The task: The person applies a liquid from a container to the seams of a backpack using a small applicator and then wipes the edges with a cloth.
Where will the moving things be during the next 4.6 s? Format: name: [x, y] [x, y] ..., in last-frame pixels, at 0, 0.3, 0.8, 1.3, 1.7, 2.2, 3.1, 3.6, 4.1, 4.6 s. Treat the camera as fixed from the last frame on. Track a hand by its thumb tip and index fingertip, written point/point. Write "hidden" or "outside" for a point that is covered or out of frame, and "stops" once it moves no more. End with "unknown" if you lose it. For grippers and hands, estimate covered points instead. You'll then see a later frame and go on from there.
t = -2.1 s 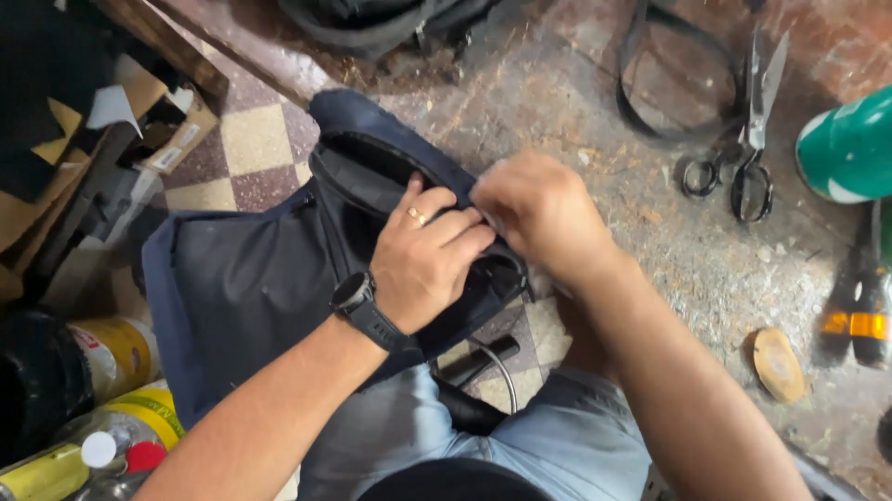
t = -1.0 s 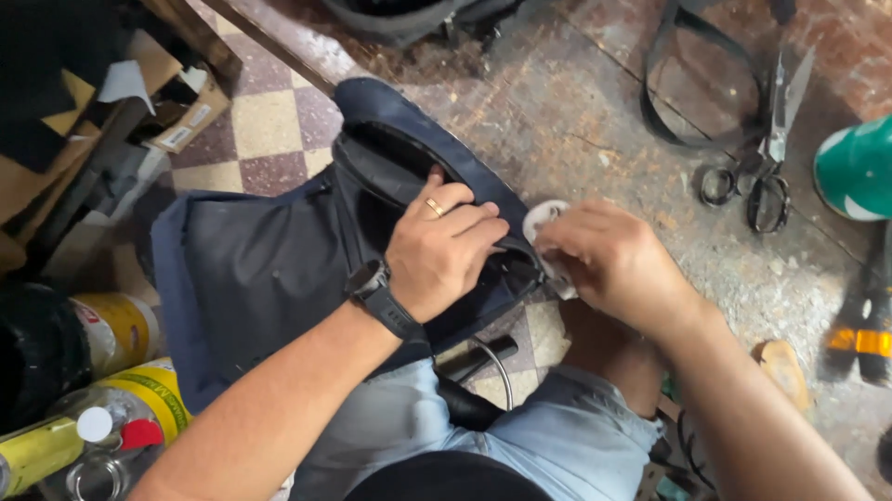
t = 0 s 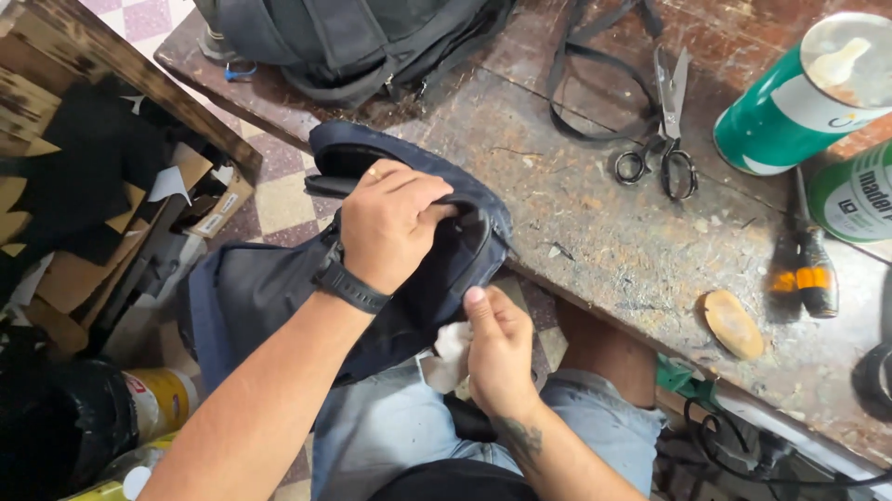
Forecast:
navy and black backpack: [318, 262] [332, 250] [350, 216] [331, 228] [316, 234] [312, 231] [314, 234] [313, 232] [314, 235] [313, 245]
white cloth: [449, 355] [456, 343] [457, 340] [532, 348] [502, 228] [485, 233] [476, 223] [497, 218] [459, 201] [493, 218]
left hand: [456, 196]/[450, 194] [524, 245]/[520, 214] [461, 255]/[493, 255] [477, 240]/[480, 250] [483, 247]/[483, 243] [474, 243]/[480, 239] [472, 247]/[477, 243] [471, 248]/[476, 244] [466, 248]/[475, 242] [475, 249]/[474, 244]
right hand: [479, 297]/[460, 311] [484, 291]/[470, 298] [482, 289]/[468, 300] [538, 299]/[536, 288] [516, 249]/[503, 238] [498, 243]/[487, 229] [496, 241]/[477, 220] [506, 242]/[484, 221] [470, 222]/[451, 205] [494, 246]/[477, 218]

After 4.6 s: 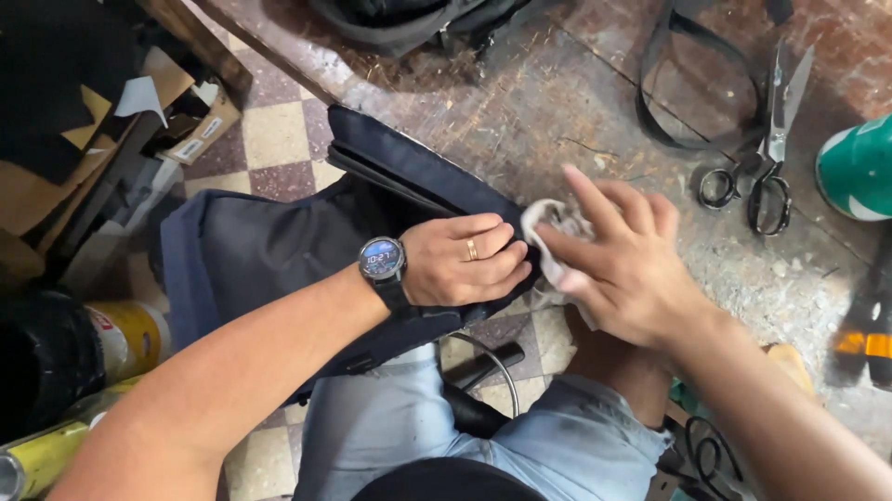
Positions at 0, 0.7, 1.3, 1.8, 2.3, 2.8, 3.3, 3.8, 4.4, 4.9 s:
white cloth: [551, 237] [571, 287] [518, 226] [553, 270] [540, 236] [544, 248] [534, 227] [537, 246] [526, 227] [524, 222]
right hand: [553, 277]/[525, 226] [593, 301]/[584, 276] [524, 240]/[514, 222] [563, 264]/[553, 252] [548, 240]/[540, 237] [549, 255]/[538, 251] [549, 233]/[531, 230] [548, 247]/[537, 243] [540, 229]/[530, 226] [545, 238]/[532, 231]

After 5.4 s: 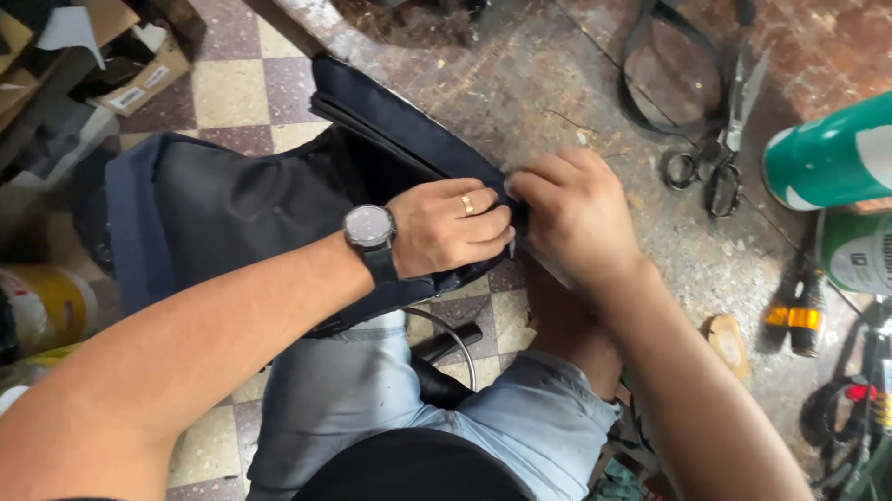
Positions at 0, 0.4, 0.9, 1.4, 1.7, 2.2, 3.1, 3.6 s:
white cloth: [510, 186] [529, 206] [489, 169] [503, 180] [510, 185] [497, 171] [496, 193] [535, 205]
right hand: [543, 205]/[524, 201] [543, 214]/[530, 209] [510, 169]/[496, 179] [517, 173]/[509, 185] [517, 173]/[511, 186] [517, 178]/[508, 192] [499, 178]/[501, 185] [535, 193]/[540, 192]

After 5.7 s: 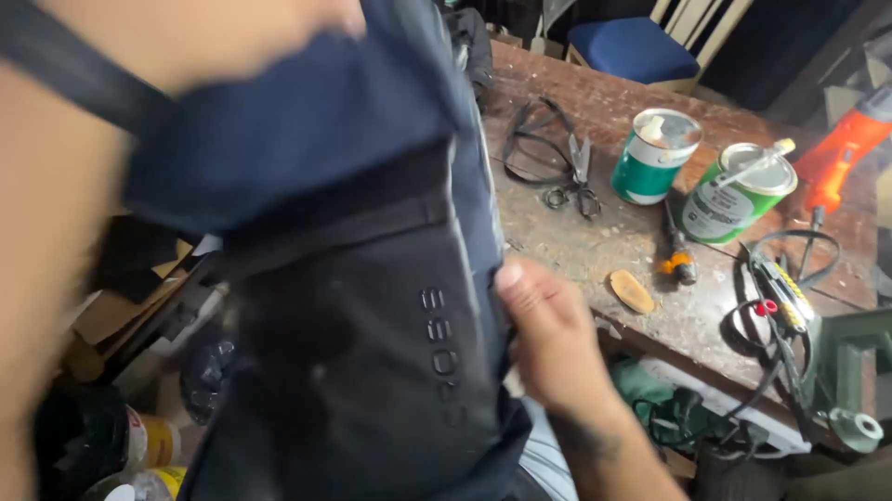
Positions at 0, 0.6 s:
navy and black backpack: [355, 271] [405, 318]
left hand: [379, 62]/[328, 71] [451, 199]/[464, 197]
right hand: [495, 271]/[488, 300] [485, 300]/[475, 296]

